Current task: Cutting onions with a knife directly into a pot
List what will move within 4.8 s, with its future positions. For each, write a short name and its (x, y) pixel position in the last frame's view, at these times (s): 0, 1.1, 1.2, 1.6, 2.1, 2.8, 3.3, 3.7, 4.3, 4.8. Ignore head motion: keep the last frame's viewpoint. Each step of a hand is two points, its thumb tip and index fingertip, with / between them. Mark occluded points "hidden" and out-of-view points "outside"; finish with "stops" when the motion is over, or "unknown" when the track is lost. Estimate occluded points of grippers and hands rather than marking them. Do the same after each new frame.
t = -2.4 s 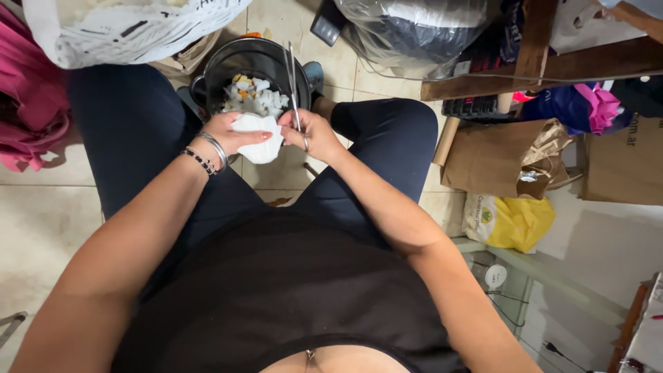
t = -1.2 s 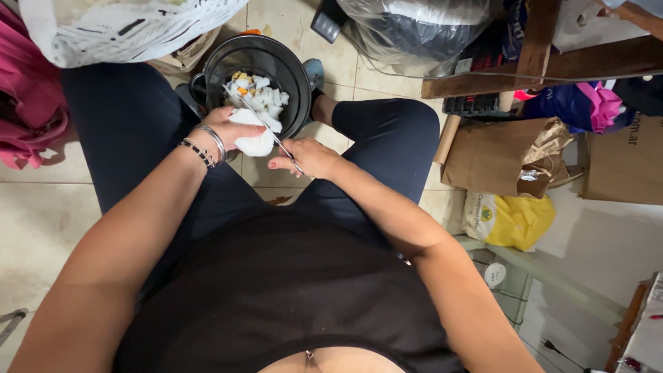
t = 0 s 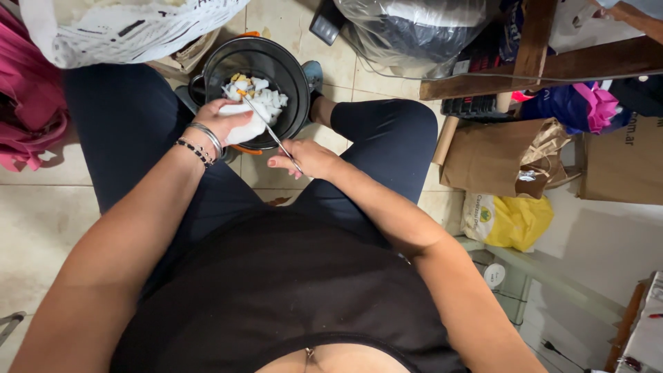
small white foam piece: (243, 123) (246, 119) (245, 119) (251, 126) (251, 131) (245, 128) (248, 115) (245, 115) (252, 128) (243, 109)
left hand: (256, 113)/(240, 102) (258, 111)/(237, 98) (257, 109)/(239, 99) (262, 118)/(247, 105) (259, 123)/(245, 107) (255, 118)/(236, 105) (261, 108)/(244, 98) (257, 109)/(244, 101) (261, 121)/(250, 111) (251, 104)/(235, 95)

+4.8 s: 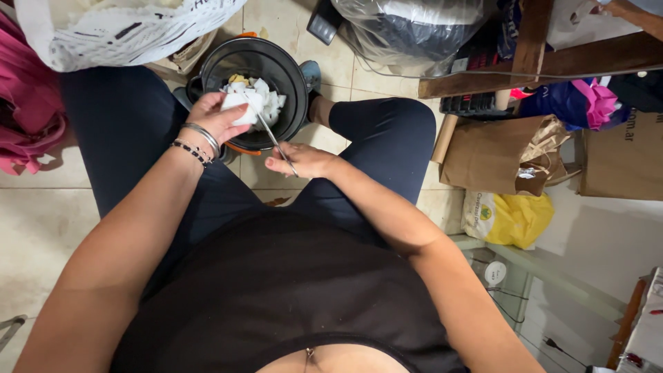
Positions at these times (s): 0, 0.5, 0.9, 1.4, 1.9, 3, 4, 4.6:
metal scissors: (270, 135) (269, 132) (272, 127) (269, 133) (270, 133) (268, 132) (266, 134) (292, 109)
small white foam piece: (240, 110) (245, 116) (237, 110) (248, 112) (254, 125) (247, 115) (251, 118) hidden
left hand: (248, 104)/(232, 95) (254, 111)/(239, 101) (243, 103)/(230, 93) (251, 110)/(239, 101) (255, 122)/(246, 110) (250, 115)/(240, 104) (253, 119)/(245, 110) (247, 99)/(241, 84)
right hand: (265, 162)/(277, 164) (262, 159)/(275, 160) (267, 151)/(275, 157) (262, 159)/(275, 159) (265, 157)/(274, 161) (261, 159)/(275, 162) (260, 160)/(272, 163) (279, 122)/(284, 138)

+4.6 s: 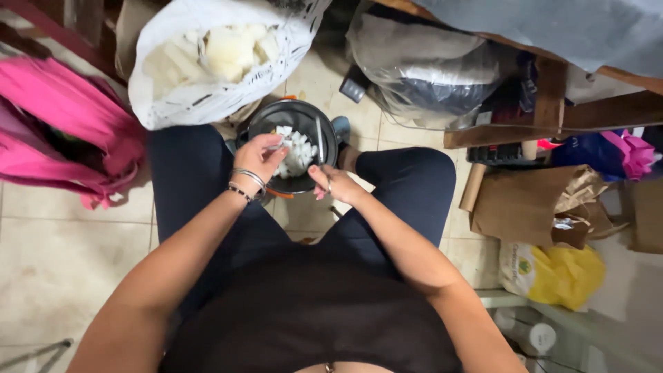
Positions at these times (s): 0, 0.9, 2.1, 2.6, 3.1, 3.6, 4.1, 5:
metal scissors: (321, 155) (326, 144) (356, 137) (331, 155) (314, 187) (313, 184) (310, 184) (309, 189)
large white and yellowish foam piece: hidden (216, 32) (317, 168) (299, 185) (277, 187) stops
left hand: (284, 147)/(280, 134) (212, 40)/(193, 15) (297, 197)/(298, 194) (303, 171)/(299, 156) (296, 171)/(293, 162) (295, 169)/(286, 161) (295, 176)/(286, 166) (296, 186)/(290, 178)
right hand: (309, 166)/(313, 180) (312, 159)/(319, 169) (321, 162)/(322, 160) (304, 183)/(309, 164) (309, 218)/(319, 198) (304, 203)/(319, 201) (307, 205)/(321, 205) (306, 218)/(319, 205)

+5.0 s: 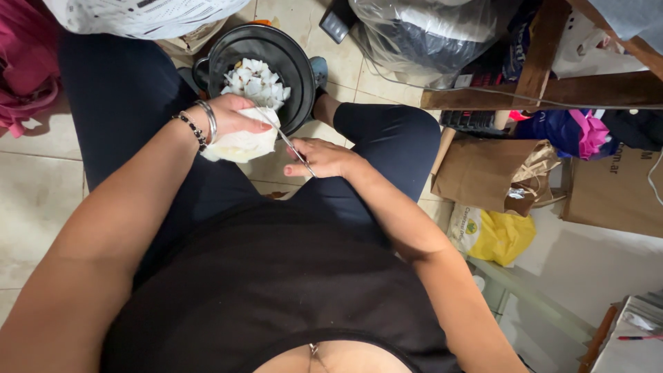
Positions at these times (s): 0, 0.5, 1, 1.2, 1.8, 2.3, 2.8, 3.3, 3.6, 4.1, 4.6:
metal scissors: (286, 140) (283, 139) (288, 124) (290, 131) (287, 138) (285, 133) (285, 135) (284, 131) (284, 133) (288, 123) (287, 130)
large white and yellowish foam piece: (245, 138) (245, 141) (244, 129) (245, 122) (248, 127) (248, 129) (252, 135) (250, 134) (249, 135) (251, 132) (248, 124)
left hand: (271, 135)/(264, 124) (270, 140)/(262, 128) (259, 115)/(245, 109) (270, 109)/(254, 105) (268, 114)/(261, 108) (266, 108)/(259, 105) (263, 117)/(255, 112) (258, 113)/(249, 109) (270, 117)/(261, 114) (268, 114)/(258, 109) (267, 111)/(257, 100)
right hand: (282, 172)/(296, 159) (279, 169)/(294, 160) (283, 147)/(292, 152) (284, 159)/(294, 154) (275, 165)/(290, 153) (276, 158)/(293, 156) (276, 156)/(292, 158) (276, 154)/(288, 156) (281, 157)/(291, 158) (280, 146)/(291, 151) (279, 159)/(290, 153)

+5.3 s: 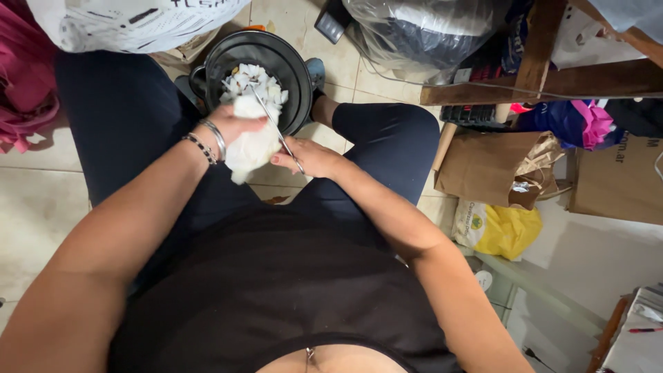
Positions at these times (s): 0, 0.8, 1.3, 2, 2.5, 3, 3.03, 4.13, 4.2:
metal scissors: (280, 135) (297, 107) (310, 96) (332, 83) (314, 95) (281, 134) (281, 134) (275, 133) (275, 133)
large white and yellowish foam piece: (252, 138) (249, 102) (270, 121) (294, 99) (262, 133) (241, 125) stops
left hand: (270, 125)/(261, 114) (246, 84)/(231, 81) (249, 84)/(245, 91) (261, 98)/(228, 69) (268, 134)/(256, 118) (254, 124)/(237, 105) (253, 123)/(236, 104) (250, 128)/(233, 107) (250, 129)/(234, 108)
right hand: (268, 159)/(283, 158) (279, 132)/(278, 130) (295, 129)/(298, 113) (319, 111)/(323, 94) (291, 120)/(293, 104) (273, 171)/(286, 154) (273, 169)/(287, 154) (272, 159)/(283, 161) (273, 160)/(283, 161)

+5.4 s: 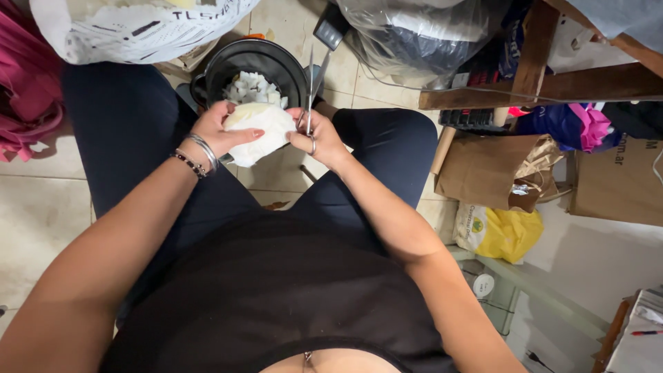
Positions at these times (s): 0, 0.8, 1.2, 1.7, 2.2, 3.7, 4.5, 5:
metal scissors: (311, 104) (280, 149) (274, 145) (276, 147) (294, 148) (288, 148) (280, 153) (280, 152)
large white and yellowish foam piece: (258, 132) (248, 145) (243, 146) (246, 151) (248, 154) (247, 138) (252, 149) (253, 149)
left hand: (262, 133)/(242, 113) (265, 133)/(251, 123) (258, 130)/(249, 120) (263, 139)/(253, 126) (262, 142)/(254, 129) (257, 122)/(241, 113) (260, 145)/(249, 123) (264, 143)/(252, 124)
right hand: (288, 137)/(288, 113) (270, 179)/(281, 167) (268, 172)/(286, 171) (267, 170)/(284, 170) (288, 177)/(305, 166) (275, 175)/(293, 166) (274, 179)/(291, 172) (274, 175)/(288, 173)

